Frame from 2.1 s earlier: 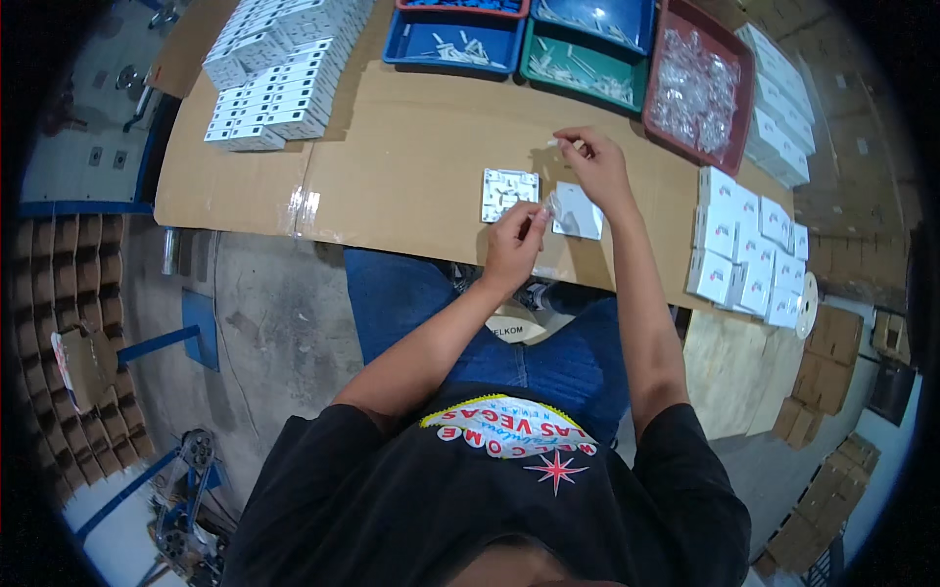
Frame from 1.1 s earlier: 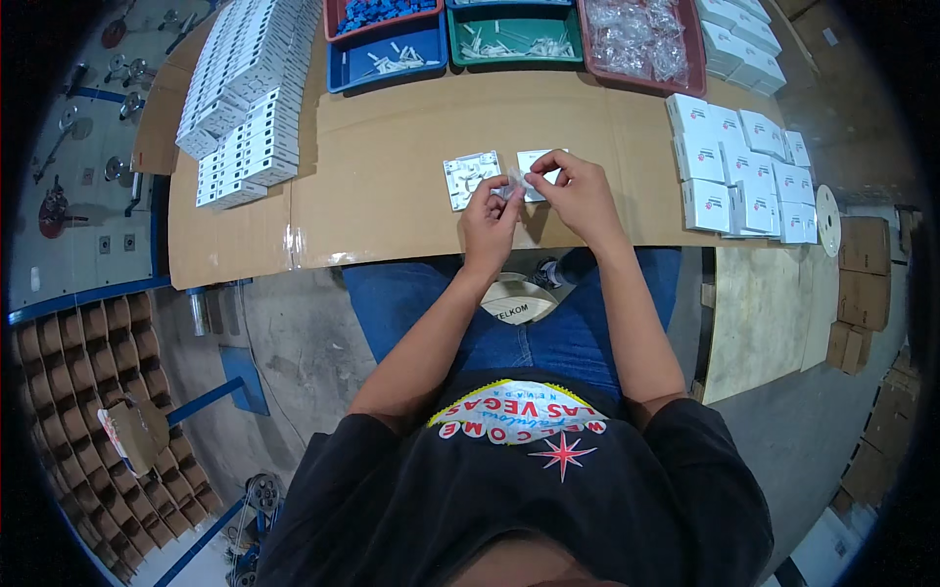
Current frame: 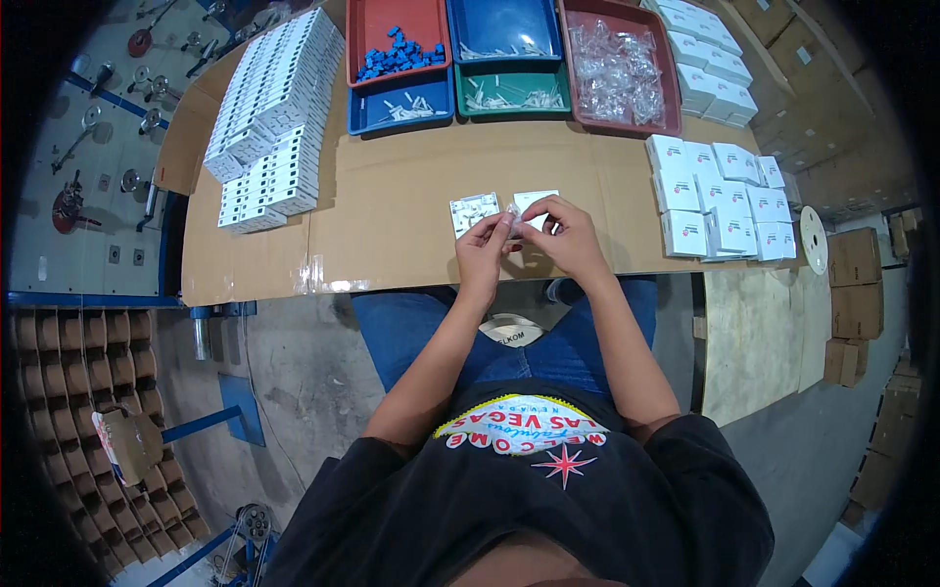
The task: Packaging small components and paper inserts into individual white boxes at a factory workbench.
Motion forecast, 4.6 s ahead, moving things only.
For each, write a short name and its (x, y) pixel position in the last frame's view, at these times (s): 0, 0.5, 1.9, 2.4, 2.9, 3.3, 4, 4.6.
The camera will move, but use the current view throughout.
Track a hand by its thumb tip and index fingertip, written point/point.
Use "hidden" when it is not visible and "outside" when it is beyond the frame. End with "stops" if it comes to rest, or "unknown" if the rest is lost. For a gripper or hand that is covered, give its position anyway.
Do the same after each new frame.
small clear plastic bag: (513, 216) (508, 220) (524, 235) (526, 232) (524, 230) (520, 222) (510, 220) (513, 224)
small white plastic piece: hidden hidden hidden hidden (510, 98) (534, 150) (526, 222) hidden
left hand: (502, 219)/(509, 215) (488, 211)/(500, 212) (518, 234)/(515, 236) (520, 233)/(518, 234) (517, 233)/(514, 234) (513, 228)/(512, 230) (505, 225)/(503, 215) (509, 226)/(506, 220)
right hand: (522, 225)/(527, 221) (525, 222)/(526, 218) (526, 99)/(523, 94) (514, 103)/(514, 102) (517, 102)/(520, 100) (537, 150)/(538, 145) (533, 222)/(532, 218) (529, 225)/(528, 220)

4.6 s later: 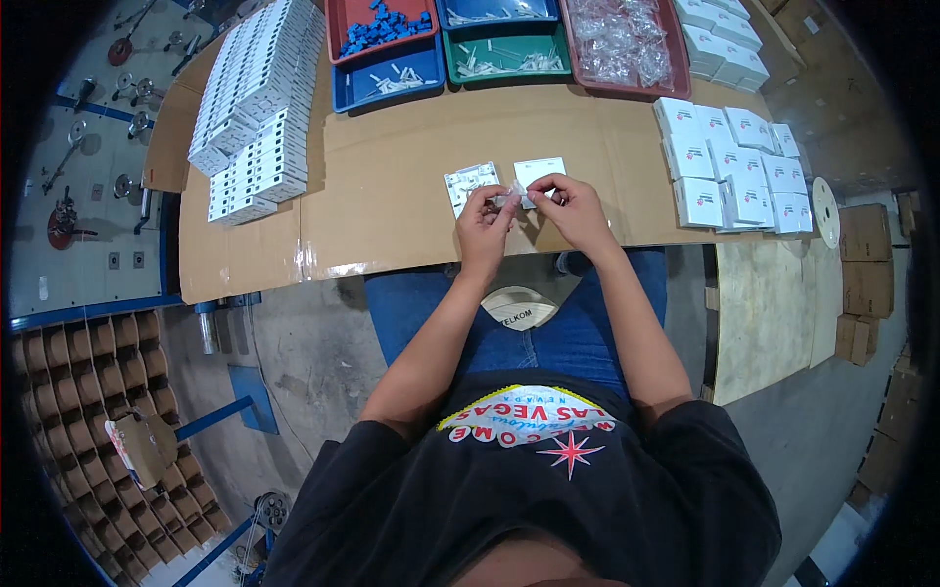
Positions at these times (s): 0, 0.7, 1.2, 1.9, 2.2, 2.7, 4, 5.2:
thin translucent sleeve: hidden hidden hidden hidden hidden hidden (494, 21) (537, 187)
right hand: (532, 197)/(531, 191) (529, 194)/(533, 189) (526, 193)/(529, 192) (532, 189)/(534, 188) (530, 190)/(532, 188) (533, 194)/(538, 194) (505, 17)/(503, 18) (557, 183)/(554, 179)

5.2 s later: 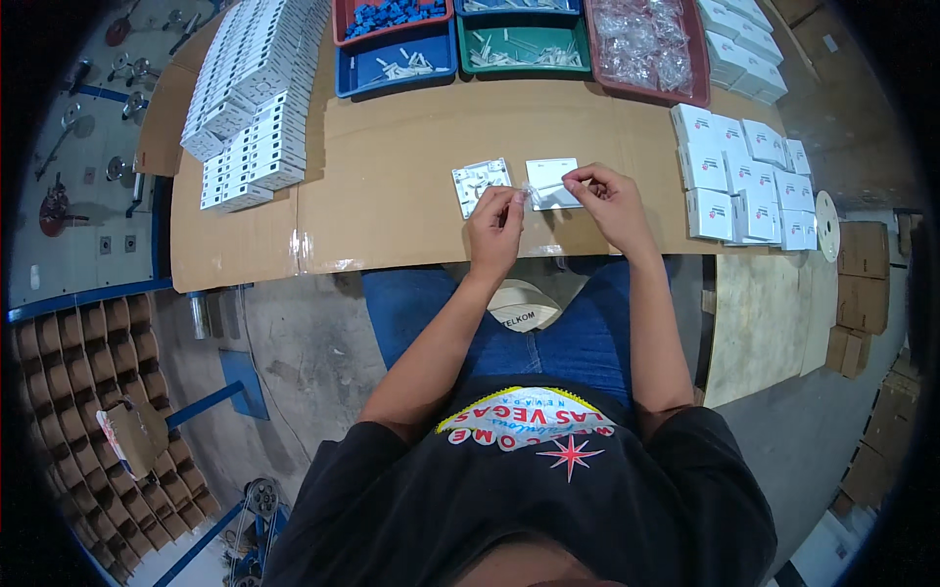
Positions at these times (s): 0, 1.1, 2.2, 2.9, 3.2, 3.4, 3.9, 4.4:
small clear plastic bag: (529, 195) (525, 201) (526, 209) (526, 207) (525, 211) stops
right hand: (571, 185)/(568, 180) (539, 200)/(541, 192) (542, 206)/(540, 197) (545, 203)/(540, 201) (544, 204)/(539, 201) (542, 208)/(538, 205) (545, 198)/(540, 202) (539, 203)/(534, 207)

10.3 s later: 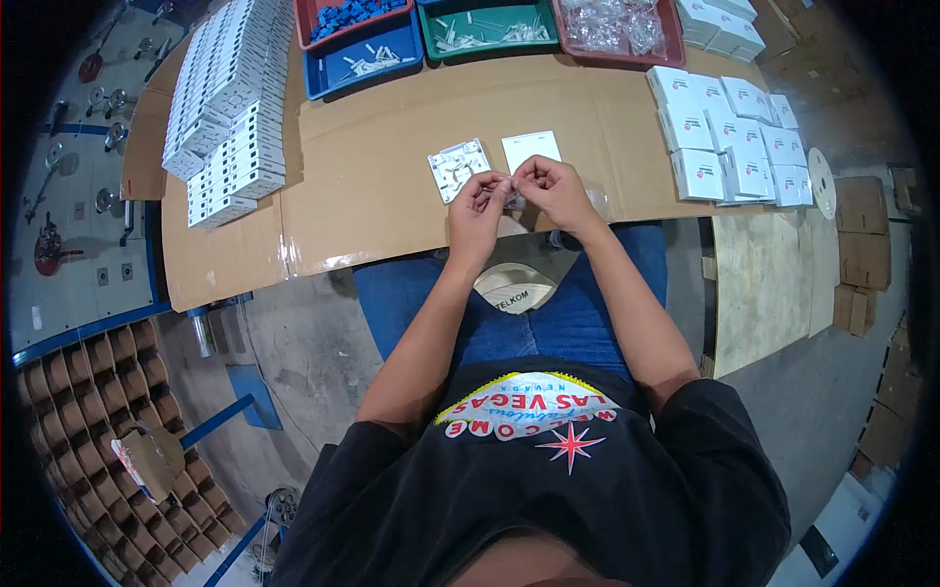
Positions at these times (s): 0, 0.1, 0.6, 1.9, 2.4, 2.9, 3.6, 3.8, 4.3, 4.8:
small clear plastic bag: (513, 197) (511, 197) (512, 194) (504, 192) (503, 186) (491, 222) (465, 169) stops
left hand: (502, 183)/(504, 178) (502, 183)/(503, 179) (501, 183)/(503, 179) (488, 176)/(490, 179) (487, 179)/(487, 175) (474, 213)/(479, 212) (457, 186)/(454, 164) (455, 183)/(449, 168) stops
right hand: (512, 181)/(514, 183) (512, 182)/(514, 184) (513, 183)/(514, 183) (517, 188)/(520, 191) (509, 173)/(507, 172) (503, 206)/(502, 205) (477, 162)/(472, 156) (476, 161)/(470, 158) (481, 166)/(474, 162) (482, 173)/(477, 169)

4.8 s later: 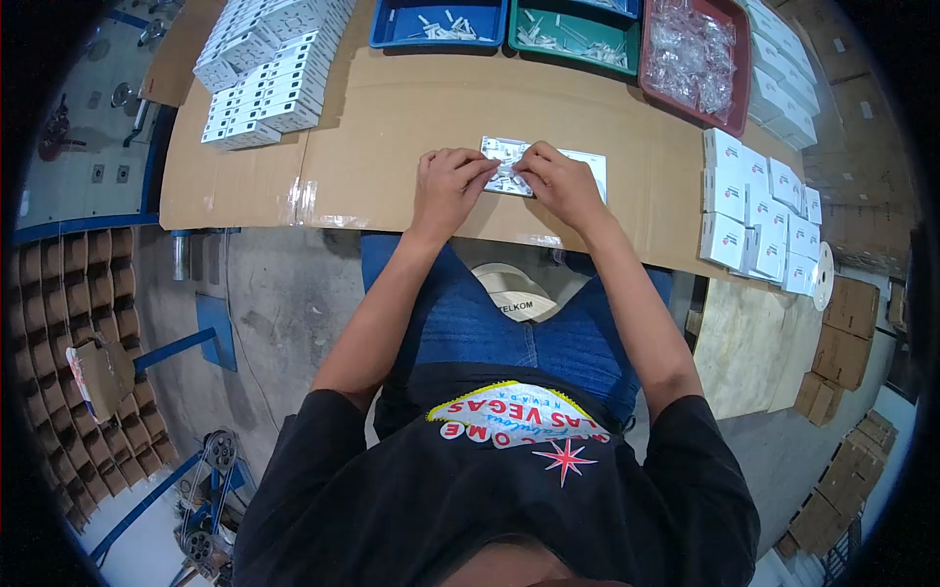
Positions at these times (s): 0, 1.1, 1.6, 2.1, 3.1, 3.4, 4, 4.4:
left hand: (492, 175)/(494, 166) (489, 176)/(485, 168) (488, 174)/(481, 164) (486, 175)/(481, 167) (491, 197)/(473, 155) (496, 193)/(478, 146) (498, 186)/(479, 130) (498, 195)/(479, 136)
right hand: (525, 176)/(522, 169) (529, 188)/(519, 176) (527, 191)/(519, 176) (524, 196)/(518, 178) (528, 190)/(529, 166) (529, 189)/(528, 162) (530, 184)/(530, 151) (543, 124)/(540, 100)

